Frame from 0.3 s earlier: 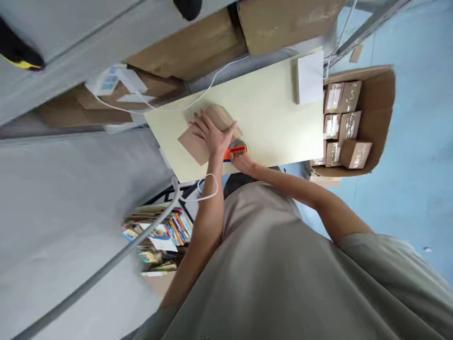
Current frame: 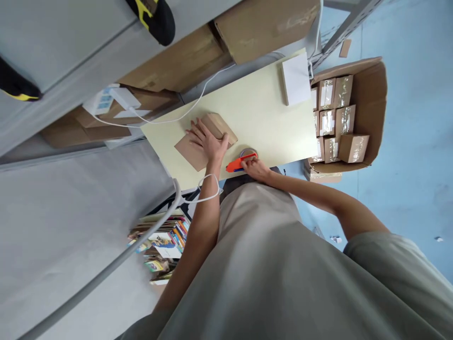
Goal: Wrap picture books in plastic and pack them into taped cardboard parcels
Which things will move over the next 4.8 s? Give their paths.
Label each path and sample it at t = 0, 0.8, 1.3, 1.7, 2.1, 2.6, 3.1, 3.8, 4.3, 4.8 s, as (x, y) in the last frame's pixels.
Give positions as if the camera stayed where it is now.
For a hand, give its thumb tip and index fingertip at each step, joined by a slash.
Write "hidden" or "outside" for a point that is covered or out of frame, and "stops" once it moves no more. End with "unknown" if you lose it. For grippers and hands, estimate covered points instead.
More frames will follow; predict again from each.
small brown cardboard parcel: (205, 141) (198, 148) (196, 151) (192, 157) (139, 221) (139, 221) (199, 151) (203, 151) (222, 144) (225, 153)
orange and blue tape dispenser: (241, 161) (241, 145) (255, 133) (234, 126) (200, 116) outside hidden hidden outside outside
left hand: (225, 138)/(197, 119) (225, 156)/(222, 140) (227, 161)/(228, 150) (231, 162)/(232, 152) (179, 149)/(186, 142) (116, 122)/(118, 91) (224, 159)/(220, 146) (204, 129)/(196, 121) (202, 142)/(198, 143) (216, 157)/(223, 152)
right hand: (249, 164)/(244, 161) (245, 149)/(241, 145) (258, 144)/(256, 134) unknown

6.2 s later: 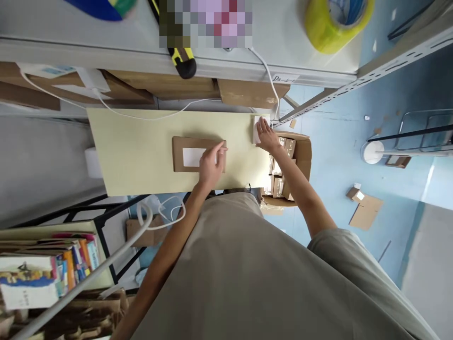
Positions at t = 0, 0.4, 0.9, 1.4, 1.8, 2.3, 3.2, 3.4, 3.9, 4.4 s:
white adhesive label: (260, 129) (260, 129) (263, 128) (261, 126) (262, 125) (263, 123) (246, 161) (221, 166) (169, 173) (130, 182)
left hand: (220, 150)/(224, 142) (238, 156)/(242, 151) (264, 140)/(258, 124) (265, 133)/(257, 119) (267, 136)/(257, 117) (269, 137)/(257, 118) (224, 175)/(226, 176) (192, 185)/(196, 184) (128, 198)/(137, 196) (117, 195)/(130, 194)
right hand: (251, 146)/(255, 122) (258, 135)/(255, 136) (272, 112)/(268, 112) (267, 109)/(264, 112) (267, 110)/(266, 112) (273, 105)/(270, 108) (265, 159)/(264, 164) (234, 160)/(240, 167) (174, 168)/(192, 172) (110, 193)/(127, 195)

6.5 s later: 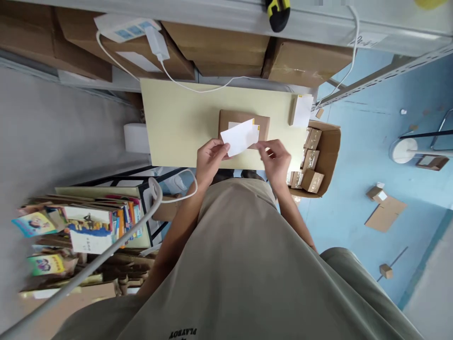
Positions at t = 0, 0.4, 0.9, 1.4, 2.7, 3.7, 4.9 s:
white adhesive label: (240, 137) (251, 146) (232, 156) (241, 133) stops
left hand: (231, 143)/(226, 146) (245, 154)/(236, 154) (233, 146)/(226, 149) (227, 131)/(227, 134) (230, 128)/(227, 132) (228, 130)/(230, 133) (225, 135)/(227, 132)
right hand: (256, 144)/(252, 144) (266, 140)/(266, 145) (238, 171)/(236, 174) (257, 132)/(256, 138) (257, 132)/(257, 136) (226, 147)/(235, 125) (230, 158)/(244, 140)

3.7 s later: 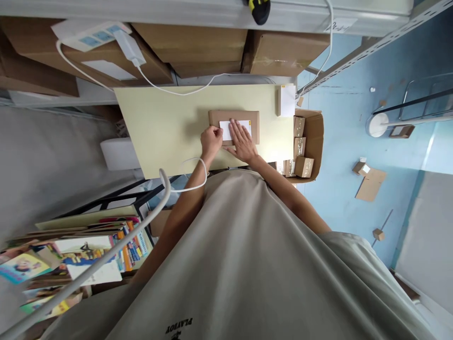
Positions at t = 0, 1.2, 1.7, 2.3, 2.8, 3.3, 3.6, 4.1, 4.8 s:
small brown cardboard parcel: (234, 127) (234, 130) (242, 138) (252, 151) (319, 146) (298, 122) (298, 122) hidden hidden
white adhesive label: (235, 129) (235, 132) (244, 129) (298, 139) (327, 144) hidden hidden hidden hidden
left hand: (220, 129)/(222, 132) (217, 135)/(219, 131) (222, 152)/(216, 138) (238, 150)/(234, 140) (317, 142)/(321, 134) (296, 131)/(296, 124) (300, 151)/(303, 150) (279, 170)/(276, 168) (128, 263)/(145, 243)
right hand: (221, 146)/(226, 123) (227, 157)/(238, 136) (260, 152)/(264, 145) (269, 163)/(270, 160) (325, 160)/(318, 163) (297, 137)/(292, 139) (301, 149)/(300, 150) (294, 167)/(289, 162) (144, 261)/(157, 240)

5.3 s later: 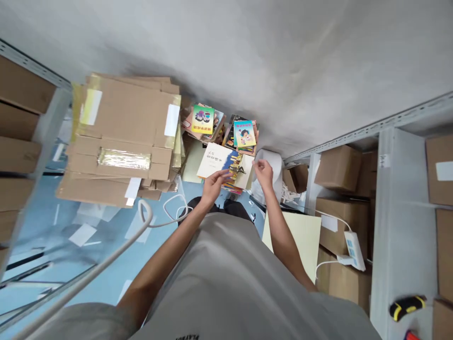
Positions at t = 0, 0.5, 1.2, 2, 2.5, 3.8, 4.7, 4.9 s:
small blue and yellow picture book: (244, 133) (245, 134) (280, 239) (318, 328) (310, 315) (311, 338) (318, 332) (312, 330)
left hand: (228, 175)/(230, 171) (231, 158)/(232, 156) (266, 232)/(264, 232) (301, 331)/(296, 319) (308, 315)/(300, 296) (306, 301)/(298, 288) outside/(303, 324) (309, 326)/(307, 305)
right hand: (252, 160)/(256, 161) (250, 139)/(252, 145) (271, 254)/(270, 255) (311, 327)/(303, 312) (314, 333)/(301, 311) outside/(297, 331) (313, 337)/(301, 316) outside/(299, 331)

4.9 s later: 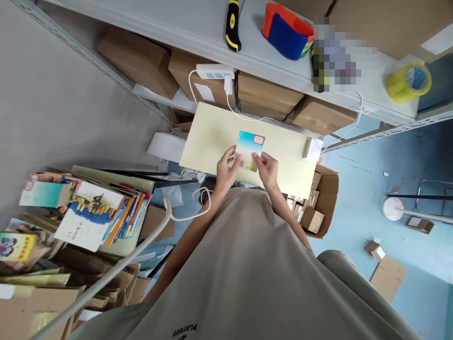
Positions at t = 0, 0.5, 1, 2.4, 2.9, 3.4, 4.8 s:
small blue and yellow picture book: (249, 151) (243, 145) (250, 148) (254, 149) (252, 157) (251, 158) (257, 145)
left hand: (243, 155)/(241, 149) (238, 148)/(236, 148) (243, 147)/(241, 146) (250, 151)/(248, 145) (244, 153)/(242, 154) (243, 162)/(239, 156) (256, 154)/(260, 153)
right hand: (254, 150)/(256, 163) (258, 147)/(256, 146) (257, 149)/(252, 157) (258, 151)/(253, 155) (261, 157)/(261, 159) (262, 160)/(262, 149) (244, 148)/(242, 152)

